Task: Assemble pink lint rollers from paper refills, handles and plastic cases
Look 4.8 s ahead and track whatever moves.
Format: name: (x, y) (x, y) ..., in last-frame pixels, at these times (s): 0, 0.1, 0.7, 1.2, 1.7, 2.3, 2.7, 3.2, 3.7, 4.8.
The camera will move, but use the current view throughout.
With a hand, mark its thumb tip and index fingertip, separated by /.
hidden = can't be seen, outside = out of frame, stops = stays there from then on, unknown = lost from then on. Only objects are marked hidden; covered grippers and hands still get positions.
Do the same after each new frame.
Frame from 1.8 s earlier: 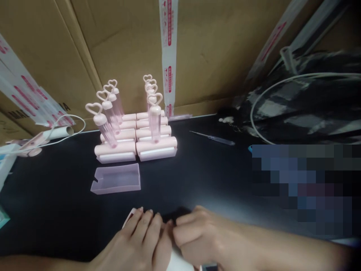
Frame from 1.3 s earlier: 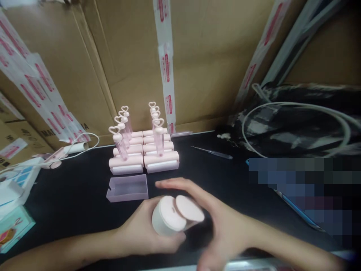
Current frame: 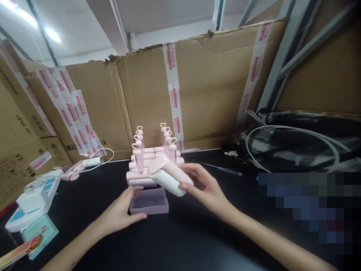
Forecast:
clear purple plastic case: (149, 201) (159, 212) (164, 230) (165, 231) (168, 230) (168, 230) (167, 230) (164, 240) (161, 224) (157, 225)
pink roller frame: (171, 169) (167, 181) (159, 207) (164, 215) (167, 213) (167, 213) (167, 214) (162, 220) (160, 209) (157, 209)
white paper refill roll: (170, 182) (164, 193) (159, 219) (165, 228) (167, 225) (167, 225) (166, 226) (164, 235) (161, 220) (157, 220)
translucent purple handle tube: hidden hidden hidden (187, 151) (198, 146) (169, 194) (168, 194) (165, 204) (160, 192) (159, 193)
left hand: (144, 215)/(143, 188) (151, 222)/(145, 191) (155, 234)/(150, 205) (153, 237)/(152, 205) (152, 230)/(153, 204) (153, 232)/(152, 205) (155, 234)/(152, 205) (147, 231)/(152, 198) (147, 225)/(146, 201) (173, 171)/(173, 189)
right hand: (180, 184)/(179, 170) (176, 191)/(172, 178) (170, 213)/(158, 200) (192, 150)/(188, 148) (193, 145)/(195, 139) (166, 194)/(158, 183) (166, 195)/(159, 188) (164, 208)/(153, 208) (206, 150)/(197, 139) (228, 144)/(225, 148)

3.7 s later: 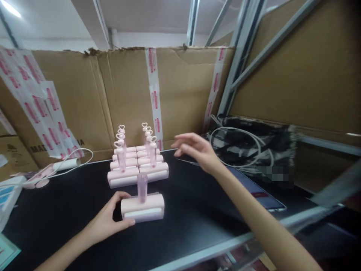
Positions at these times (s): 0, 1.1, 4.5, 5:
left hand: (131, 220)/(129, 198) (154, 165)/(154, 182) unknown
right hand: (181, 146)/(174, 137) (197, 142)/(195, 145) unknown

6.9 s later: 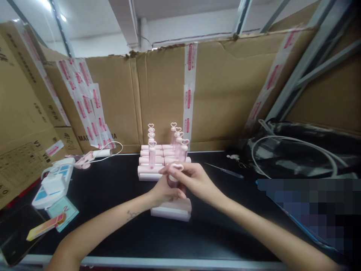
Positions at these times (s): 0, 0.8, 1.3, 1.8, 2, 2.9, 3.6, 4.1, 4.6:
pink heart-loop cap: (175, 169) (177, 169) (177, 171) (181, 170) (178, 171) (164, 171) (179, 170) (178, 172) (177, 174)
left hand: (191, 196)/(182, 181) (168, 173)/(182, 177) (173, 173)/(181, 182) (165, 166)/(183, 179) (170, 168)/(179, 180) (166, 166)/(171, 188) (165, 173)/(179, 192) (178, 170)/(180, 189) unknown
right hand: (168, 169)/(163, 177) (168, 168)/(162, 175) (173, 171)/(160, 175) (176, 169)/(164, 169) (173, 171)/(161, 168) (163, 180)/(156, 184) (160, 173)/(158, 179) (164, 179)/(148, 178) (165, 185)/(154, 191)

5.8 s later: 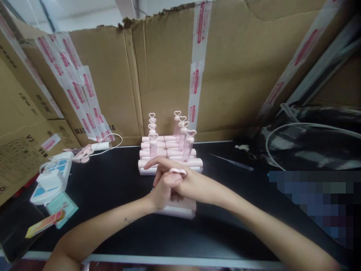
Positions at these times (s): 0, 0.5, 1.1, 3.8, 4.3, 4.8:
clear purple plastic case: (175, 213) (176, 218) (172, 195) (176, 188) (173, 196) (171, 182)
pink roller frame: (178, 204) (177, 206) (173, 187) (176, 177) (176, 190) (210, 193)
white paper refill roll: (175, 210) (176, 214) (171, 193) (177, 185) (179, 199) (195, 196)
translucent purple handle tube: hidden (178, 193) (172, 172) (175, 165) (184, 177) (233, 172)
pink heart-loop cap: (178, 172) (180, 174) (173, 156) (175, 152) (186, 165) (275, 154)
left hand: (181, 176)/(180, 187) (161, 160)/(187, 189) (164, 200)/(166, 184) (160, 193)/(156, 179) (167, 201)/(162, 178) (160, 194)/(154, 169)
right hand: (169, 184)/(147, 170) (203, 152)/(180, 147) (180, 201)/(176, 182) unknown

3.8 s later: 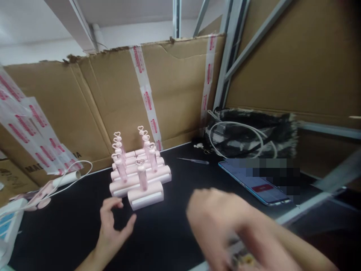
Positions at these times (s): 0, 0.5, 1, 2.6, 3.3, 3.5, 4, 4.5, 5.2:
clear purple plastic case: (147, 202) (146, 212) (143, 200) stops
pink roller frame: (145, 191) (147, 204) (166, 200) (128, 217) (150, 244) (146, 241) (130, 226) (133, 218) (187, 164)
white paper refill roll: (147, 199) (150, 213) (153, 208) (120, 231) (136, 246) (135, 248) (123, 233) (127, 230) (175, 169)
translucent purple handle tube: (143, 179) (152, 189) (180, 174) (182, 182) (183, 191) stops
pink heart-loop cap: (140, 166) (153, 176) (200, 153) (201, 183) (205, 195) stops
clear-handled screwdriver: (196, 161) (196, 161) (196, 161) (196, 161) (196, 161) (192, 160) (171, 232) (168, 241) (193, 175)
left hand: (132, 214)/(125, 200) (142, 220)/(134, 196) (130, 217)/(123, 190) (132, 241)/(133, 214) (147, 237)/(143, 211) (144, 234)/(140, 210) (136, 219)/(129, 209) (139, 229)/(133, 216) (187, 172)/(174, 161)

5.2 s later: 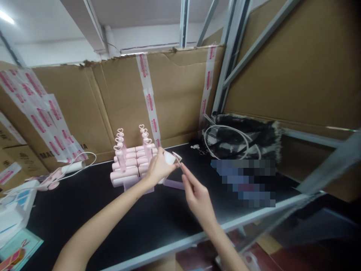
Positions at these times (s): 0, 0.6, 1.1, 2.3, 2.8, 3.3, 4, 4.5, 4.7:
clear purple plastic case: (135, 186) (135, 186) (135, 186) (135, 186) (135, 186) (135, 186) (145, 187) (138, 200) (112, 205)
pink roller frame: (177, 157) (180, 175) (179, 169) (172, 169) (172, 169) (172, 169) (176, 170) (178, 172) (176, 170)
white paper refill roll: (168, 162) (171, 165) (142, 169) (118, 174) (129, 162) (133, 162) (135, 177) (134, 196) (108, 201)
clear-handled screwdriver: (183, 168) (192, 144) (187, 147) (145, 167) (153, 141) (140, 149) (183, 160) (183, 166) (182, 161)
round pink end plug: hidden hidden (146, 168) (136, 174) (130, 189) (130, 189) hidden hidden hidden
left hand: (177, 164)/(167, 155) (188, 159)/(174, 153) (152, 172)/(146, 163) (127, 177)/(127, 166) (136, 166)/(129, 158) (140, 169)/(135, 160) (138, 186)/(139, 171) (132, 203)/(139, 183) (108, 205)/(112, 192)
right hand: (184, 178)/(181, 165) (181, 146)/(188, 151) (179, 152)/(186, 155) (142, 174)/(140, 170) (154, 135)/(155, 138) (144, 134)/(137, 139) (178, 166)/(176, 164) (181, 173)/(178, 173) (179, 169)/(181, 170)

